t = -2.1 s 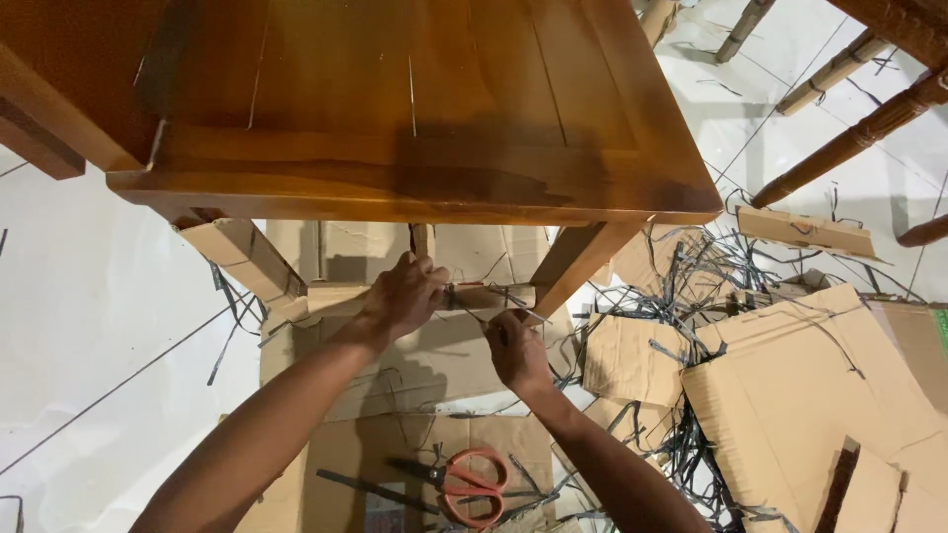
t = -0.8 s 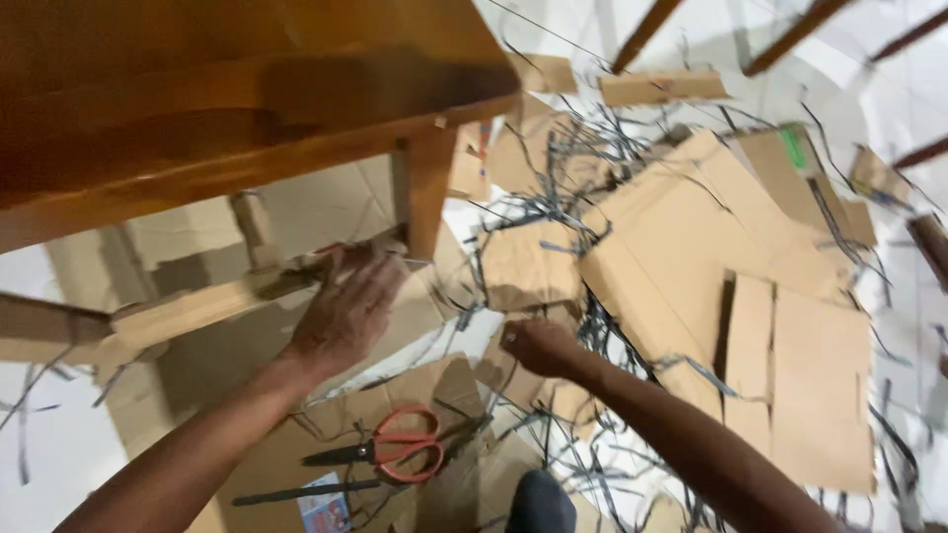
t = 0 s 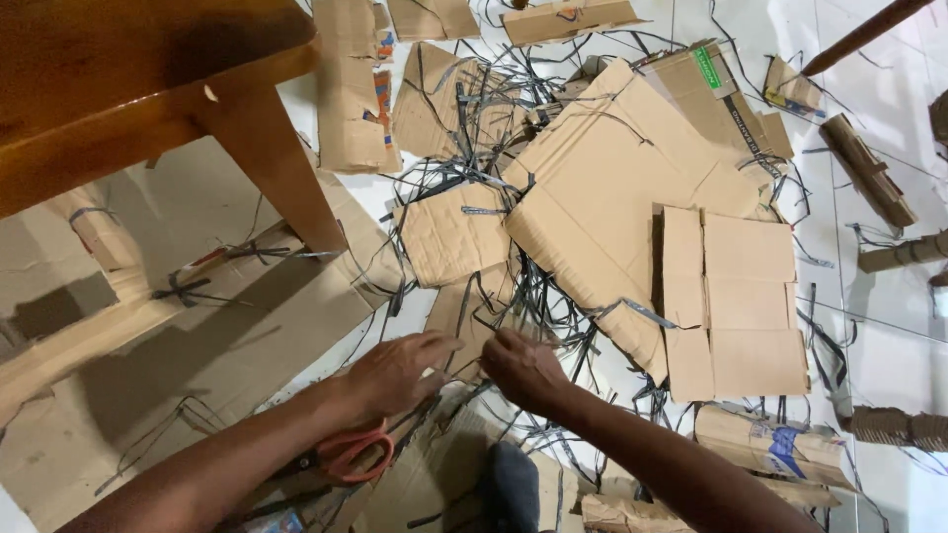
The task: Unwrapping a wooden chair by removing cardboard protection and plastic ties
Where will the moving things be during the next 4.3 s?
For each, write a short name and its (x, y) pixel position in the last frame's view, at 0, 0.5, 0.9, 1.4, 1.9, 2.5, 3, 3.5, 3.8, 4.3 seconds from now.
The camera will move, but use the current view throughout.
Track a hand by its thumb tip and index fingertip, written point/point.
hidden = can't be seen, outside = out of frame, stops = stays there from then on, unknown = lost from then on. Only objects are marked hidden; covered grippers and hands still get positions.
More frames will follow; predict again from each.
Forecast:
black plastic tie: hidden hidden hidden hidden (492, 334) (384, 370) (329, 415) (303, 425) (275, 417) (252, 356)
left hand: (444, 372)/(458, 352) (430, 387)/(429, 384) (425, 420)/(413, 429) (400, 429)/(376, 437) (440, 479)/(454, 413) (364, 390)/(362, 386) (55, 352)/(68, 323) (93, 326)/(101, 310) (64, 332)/(72, 320) (114, 325)/(94, 302)
right hand: (488, 365)/(492, 363) (454, 392)/(467, 396) (453, 415)/(462, 421) (533, 422)/(517, 413) (506, 347)/(492, 345) (407, 365)/(401, 366) (347, 399)/(352, 407) (320, 407)/(328, 415) (288, 406)/(290, 410) (268, 354)/(274, 355)

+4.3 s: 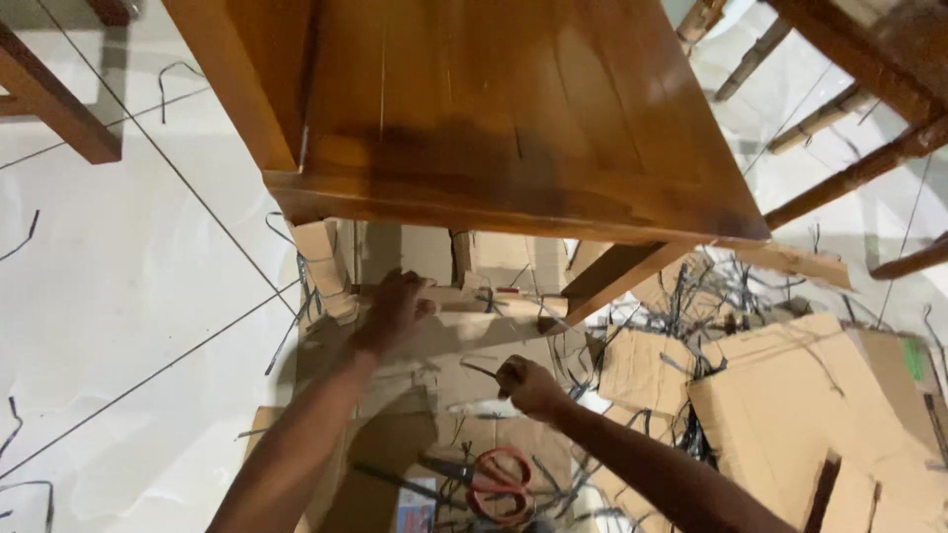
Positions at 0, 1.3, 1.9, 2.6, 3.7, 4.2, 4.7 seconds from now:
black plastic tie: (486, 372) (419, 304) (430, 292) (425, 289) (418, 302) (424, 295) (427, 293)
left hand: (439, 303)/(432, 283) (416, 286)/(412, 289) (422, 285)/(430, 280) (422, 299)/(426, 287) (426, 294)/(433, 286) (423, 295)/(428, 293) (422, 295)/(425, 288)
right hand: (500, 376)/(496, 380) (418, 311)/(417, 315) (434, 325)/(424, 327) (426, 298)/(428, 296) (438, 333)/(414, 327) (428, 309)/(420, 307) (433, 289)/(431, 283)

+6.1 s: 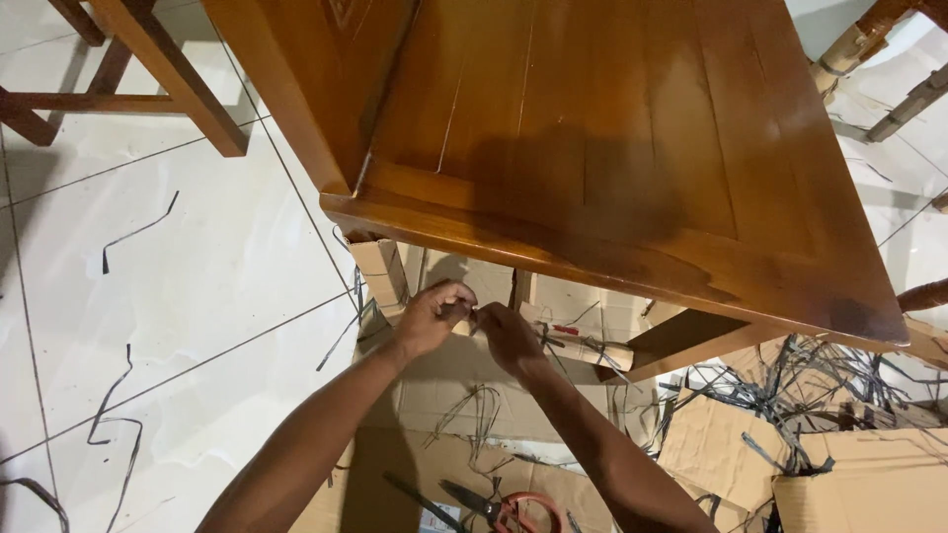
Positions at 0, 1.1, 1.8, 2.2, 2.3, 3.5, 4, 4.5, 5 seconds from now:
left hand: (470, 307)/(476, 302) (455, 290)/(453, 290) (483, 288)/(482, 290) (478, 286)/(479, 288) (480, 284)/(480, 289) (472, 296)/(477, 300) (471, 305)/(483, 294) (474, 305)/(475, 292) (467, 315)/(473, 283)
right hand: (479, 312)/(472, 318) (470, 348)/(466, 342) (478, 364)/(467, 342) (478, 364)/(470, 353) (478, 360)/(469, 352) (473, 349)/(463, 325) (475, 330)/(468, 326) (477, 327)/(469, 325) (480, 315)/(476, 314)

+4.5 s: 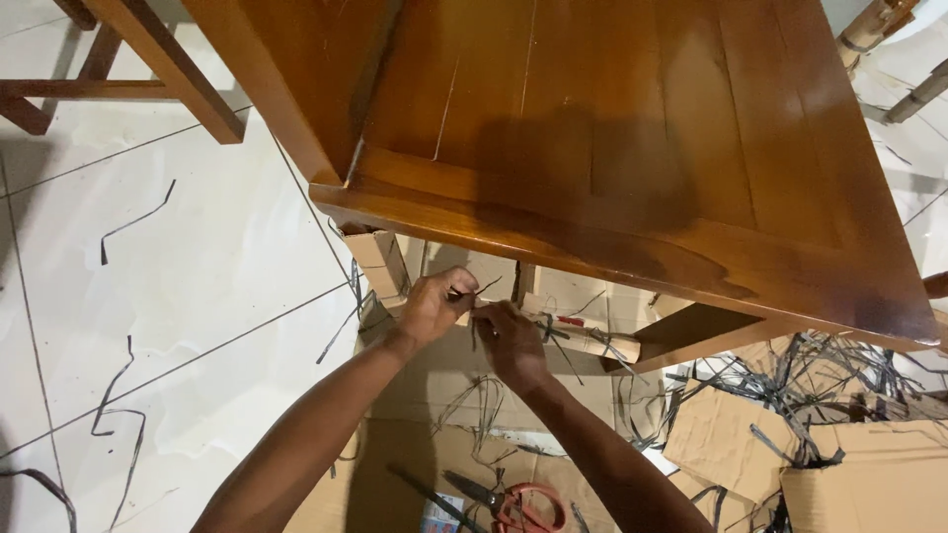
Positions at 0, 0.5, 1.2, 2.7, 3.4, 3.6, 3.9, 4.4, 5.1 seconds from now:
left hand: (478, 296)/(479, 283) (471, 306)/(476, 273) (463, 315)/(463, 278) (460, 320)/(461, 314) (461, 302)/(459, 303) (452, 311)/(452, 306) (464, 306)/(463, 303) (446, 293)/(447, 280) (475, 319)/(479, 296)
right hand: (480, 319)/(472, 316) (484, 306)/(479, 305) (481, 305)/(478, 303) (480, 316)/(473, 311) (481, 367)/(481, 344) (474, 369)/(478, 363) (480, 353)/(479, 353) (479, 334)/(470, 327) (518, 337)/(509, 328)

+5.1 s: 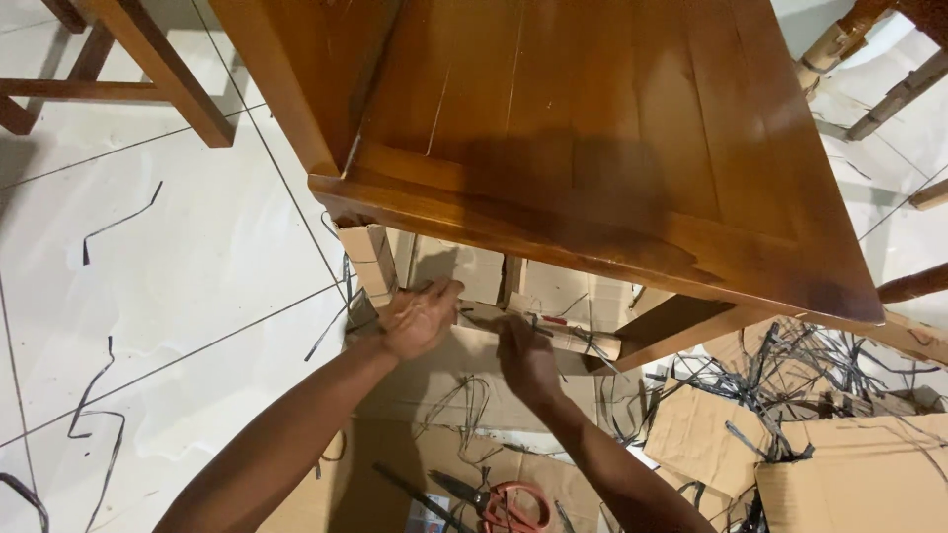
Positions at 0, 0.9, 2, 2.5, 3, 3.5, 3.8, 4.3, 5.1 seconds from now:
brown wooden chair: (567, 148) (567, 148) (524, 149) (499, 159) (500, 154) (735, 476) stops
black plastic tie: (465, 312) hidden (475, 309) (424, 292) hidden hidden hidden hidden hidden
left hand: (460, 318)/(464, 295) (489, 329)/(491, 306) (464, 289)/(454, 292) (401, 279)/(418, 271) (443, 334)/(456, 270) (558, 507)/(556, 489) (580, 494)/(585, 493) (602, 497)/(606, 496) outside
right hand: (502, 333)/(493, 325) (589, 345)/(583, 342) (671, 332)/(680, 316) (562, 361)/(576, 340) (544, 385)/(548, 373) (547, 509)/(555, 501) outside outside outside

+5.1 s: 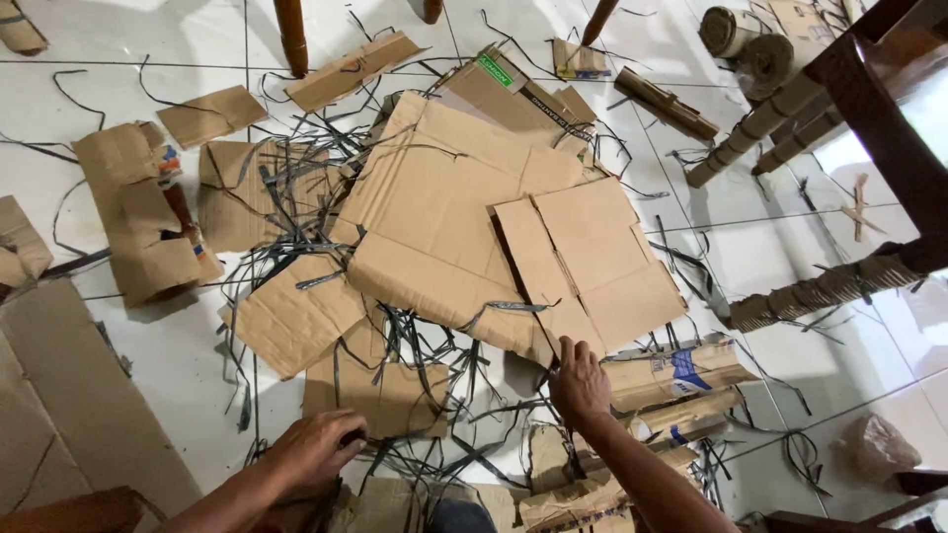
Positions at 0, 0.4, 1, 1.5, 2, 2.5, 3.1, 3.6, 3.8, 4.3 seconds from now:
flat cardboard with slotted flaps: (588, 269) (587, 267) (569, 272) (557, 279) (553, 280) (553, 280) (553, 280) (560, 264) (577, 250) (594, 246)
large flattened cardboard box: (452, 215) (452, 215) (452, 215) (452, 215) (452, 215) (452, 215) (452, 215) (455, 179) (477, 158) (491, 181)
rectangular brown cardboard piece: (373, 392) (373, 392) (373, 392) (373, 392) (373, 396) (371, 387) (398, 411) (415, 339) (427, 315) (463, 310)
wrinkled folded cardboard piece: (296, 311) (296, 311) (296, 311) (296, 311) (296, 311) (296, 311) (278, 348) (284, 331) (291, 331) (295, 330)
left hand: (363, 444)/(361, 442) (365, 433)/(365, 431) (364, 429)/(364, 425) (333, 434)/(332, 430) (286, 436)/(280, 416) (330, 418)/(309, 397) (367, 441)/(344, 456) (326, 426)/(326, 428) (293, 426)/(295, 417) (281, 419)/(285, 413)
right hand: (557, 370)/(559, 347) (550, 361)/(555, 325) (511, 351)/(509, 328) (493, 364)/(470, 344) (424, 395)/(414, 375) (394, 397)/(395, 373) (389, 358)/(410, 375) (410, 294)/(421, 302) (436, 264)/(444, 271) (452, 289)/(459, 296)

